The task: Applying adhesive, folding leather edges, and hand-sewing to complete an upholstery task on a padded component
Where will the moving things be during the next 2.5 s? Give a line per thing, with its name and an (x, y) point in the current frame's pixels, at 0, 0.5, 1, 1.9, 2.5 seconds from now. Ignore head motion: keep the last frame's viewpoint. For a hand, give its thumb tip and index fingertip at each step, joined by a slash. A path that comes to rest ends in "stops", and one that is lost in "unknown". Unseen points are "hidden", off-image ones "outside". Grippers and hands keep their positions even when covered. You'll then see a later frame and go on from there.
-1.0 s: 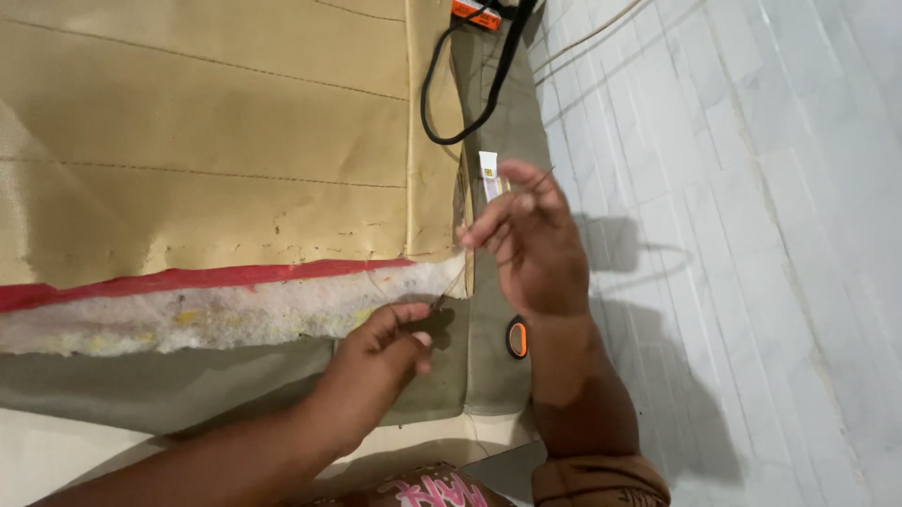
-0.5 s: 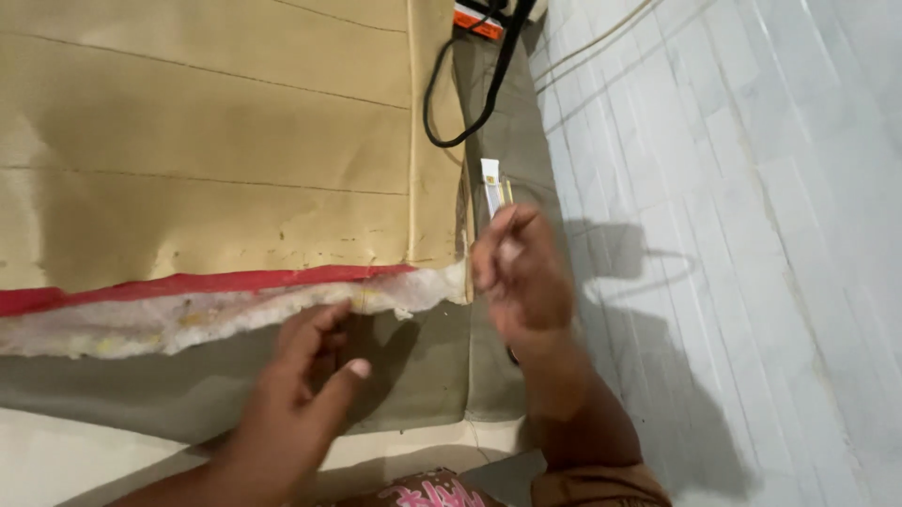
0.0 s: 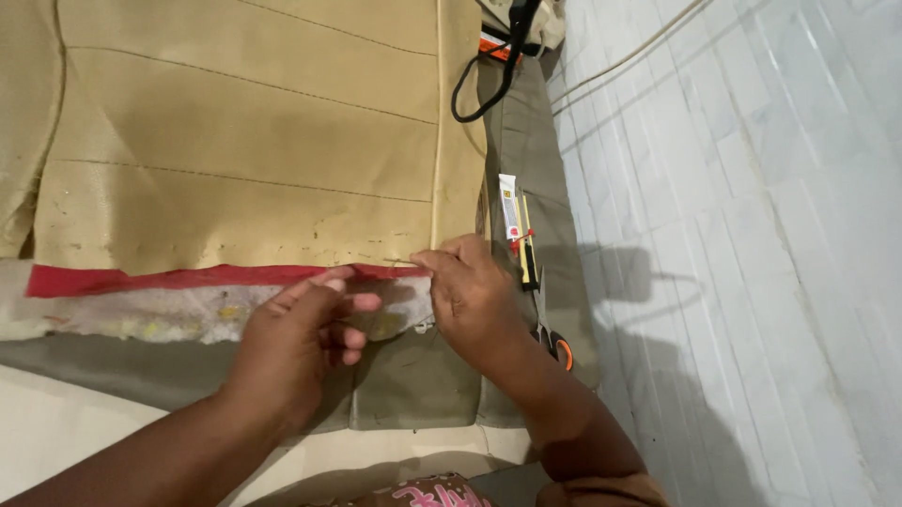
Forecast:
left hand: (341, 282)/(351, 275) (355, 260)/(369, 276) (368, 272)/(370, 301) (360, 265)/(373, 291) (357, 259)/(363, 300)
right hand: (445, 270)/(417, 254) (437, 272)/(408, 262) (435, 277)/(431, 276) (410, 264)/(407, 260) (404, 266)/(398, 257)

